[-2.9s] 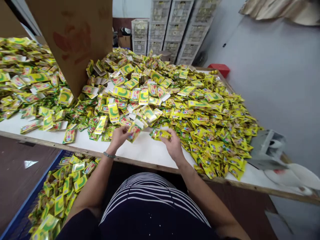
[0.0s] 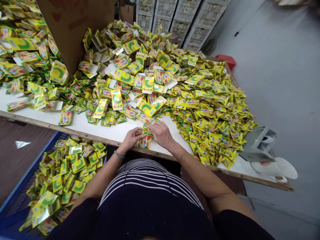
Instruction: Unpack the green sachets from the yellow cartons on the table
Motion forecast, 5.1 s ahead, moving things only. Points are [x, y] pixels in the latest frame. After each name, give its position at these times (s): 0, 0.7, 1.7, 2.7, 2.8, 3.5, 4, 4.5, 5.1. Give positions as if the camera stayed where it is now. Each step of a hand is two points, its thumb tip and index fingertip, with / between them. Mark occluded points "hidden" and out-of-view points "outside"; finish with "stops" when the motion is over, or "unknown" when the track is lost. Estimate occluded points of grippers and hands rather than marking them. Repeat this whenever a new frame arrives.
yellow carton: [144, 118] [144, 118] [144, 118] [144, 118] [144, 118] [144, 118] [144, 118] [144, 118] [137, 129]
left hand: [147, 136]/[145, 132] [145, 136]/[139, 129] [146, 136]/[145, 132] [147, 136]/[141, 131] [147, 136]/[141, 131] [148, 137]/[145, 129] [116, 131]/[114, 128] [149, 135]/[151, 128] [152, 131]/[153, 132]
right hand: [150, 129]/[146, 129] [152, 130]/[151, 129] [149, 135]/[148, 134] [149, 132]/[147, 132] [150, 133]/[147, 133] [148, 134]/[144, 132] [160, 129]/[159, 128] [172, 128]/[170, 126] [182, 129]/[178, 126]

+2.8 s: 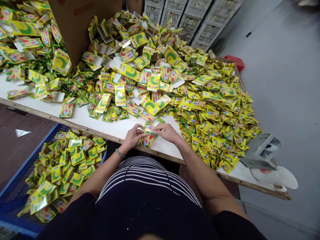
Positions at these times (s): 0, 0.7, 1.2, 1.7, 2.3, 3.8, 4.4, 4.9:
yellow carton: hidden hidden [151, 129] [151, 130] [152, 125] [152, 134] [155, 139] [154, 138]
yellow carton: [148, 117] [148, 117] [148, 117] [148, 117] [139, 126] [133, 128] stops
yellow sachet: hidden hidden hidden hidden [184, 128] hidden [165, 134] hidden
left hand: [148, 135]/[143, 129] [150, 136]/[146, 127] [118, 127]/[115, 124] [151, 133]/[153, 126] [154, 129]/[154, 130] [158, 130]/[154, 127] [163, 138]/[159, 135] [163, 135]/[158, 133]
right hand: [151, 131]/[149, 131] [150, 132]/[146, 130] [161, 128]/[161, 126] [174, 128]/[172, 125] [185, 129]/[180, 126] unknown

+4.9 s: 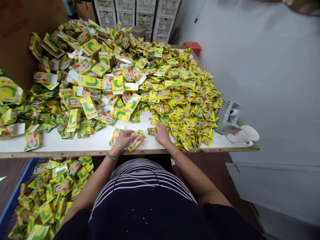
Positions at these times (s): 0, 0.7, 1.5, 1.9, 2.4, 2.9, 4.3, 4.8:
yellow carton: [135, 140] [133, 140] [132, 138] [130, 137] [127, 141] [128, 142] hidden hidden
yellow carton: [116, 135] [116, 135] [116, 135] [116, 135] [116, 135] [116, 135] [122, 134] [134, 137]
green sachet: [151, 131] [141, 131] hidden hidden hidden hidden hidden hidden
left hand: [141, 135]/[138, 134] [139, 139]/[138, 133] [134, 132]/[131, 124] [128, 131]/[127, 125] [128, 133]/[124, 129] [129, 136]/[125, 129] [126, 138]/[118, 131] [133, 140]/[131, 134]
right hand: [151, 131]/[154, 130] [139, 135]/[139, 131] [134, 130]/[133, 134] [132, 130]/[132, 128] [130, 132]/[128, 129] [131, 133]/[129, 131] [141, 134]/[142, 134] [134, 136]/[135, 135]

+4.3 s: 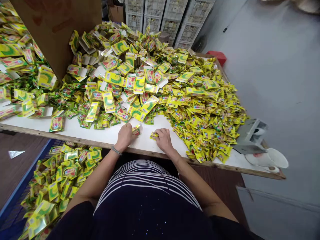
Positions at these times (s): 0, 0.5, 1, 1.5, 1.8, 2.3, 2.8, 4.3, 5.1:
yellow carton: [134, 131] [146, 136] [139, 142] [133, 136] [134, 136] [136, 139] [137, 136] [137, 141] [137, 141]
yellow sachet: [154, 135] [152, 134] [145, 135] hidden hidden hidden hidden hidden hidden
green sachet: [149, 120] [149, 120] [149, 120] [150, 121] [149, 124] [144, 130] [147, 127] hidden hidden
left hand: [138, 136]/[132, 128] [146, 139]/[144, 133] [142, 139]/[141, 135] [136, 131]/[133, 129] [137, 132]/[134, 129] [139, 135]/[138, 130] [140, 134]/[138, 128] [139, 133]/[138, 128] [138, 133]/[136, 128]
right hand: [153, 136]/[154, 135] [148, 136]/[147, 135] [144, 136]/[143, 134] [147, 121]/[153, 122] [147, 125]/[154, 127] [141, 132]/[149, 133] [148, 128]/[148, 128] [141, 133]/[140, 135] [140, 130]/[137, 129]

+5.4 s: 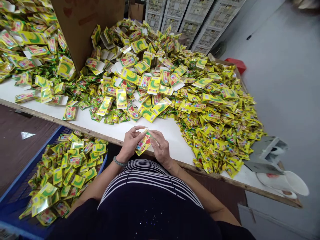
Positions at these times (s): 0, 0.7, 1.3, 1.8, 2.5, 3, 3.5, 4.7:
left hand: [146, 133]/[144, 128] [86, 160]/[80, 157] [72, 196]/[71, 193] [58, 196]/[42, 197] [67, 149]/[54, 145] [31, 196]/[27, 194] [55, 190]/[48, 185] [78, 179]/[77, 175]
right hand: [151, 138]/[146, 131] [128, 151]/[122, 143] [127, 153]/[121, 143] [127, 153]/[122, 144] [124, 153]/[118, 143] unknown

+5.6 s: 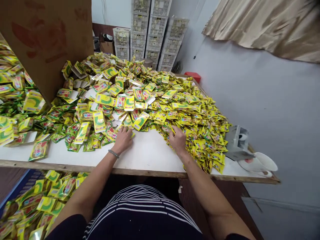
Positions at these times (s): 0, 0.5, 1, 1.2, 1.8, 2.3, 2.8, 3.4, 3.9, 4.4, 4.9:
yellow carton: [127, 122] [124, 143] [132, 144] [127, 143] [129, 153] [129, 154] [131, 155] [130, 157] [126, 157] stops
yellow sachet: [171, 129] [150, 137] [150, 136] [148, 138] [138, 141] hidden hidden hidden hidden hidden hidden
green sachet: hidden [142, 152] [142, 152] [142, 152] [142, 152] [143, 153] [137, 143] [132, 145] hidden hidden hidden
left hand: [131, 139]/[133, 131] [126, 145]/[118, 144] [130, 147]/[126, 139] [131, 148]/[127, 138] [133, 148]/[132, 145] [132, 148]/[130, 146] [133, 150]/[132, 145] [133, 151]/[133, 146] [127, 151]/[124, 144] [125, 152]/[123, 148] [125, 152]/[120, 147]
right hand: [169, 130]/[167, 126] [149, 139]/[149, 135] [148, 139]/[149, 135] [146, 139]/[148, 136] [139, 141]/[139, 139] [141, 148]/[147, 149] [137, 142]/[143, 144] [135, 147]/[136, 147] [131, 146]/[128, 142] [128, 149]/[127, 145] [126, 147]/[124, 150]

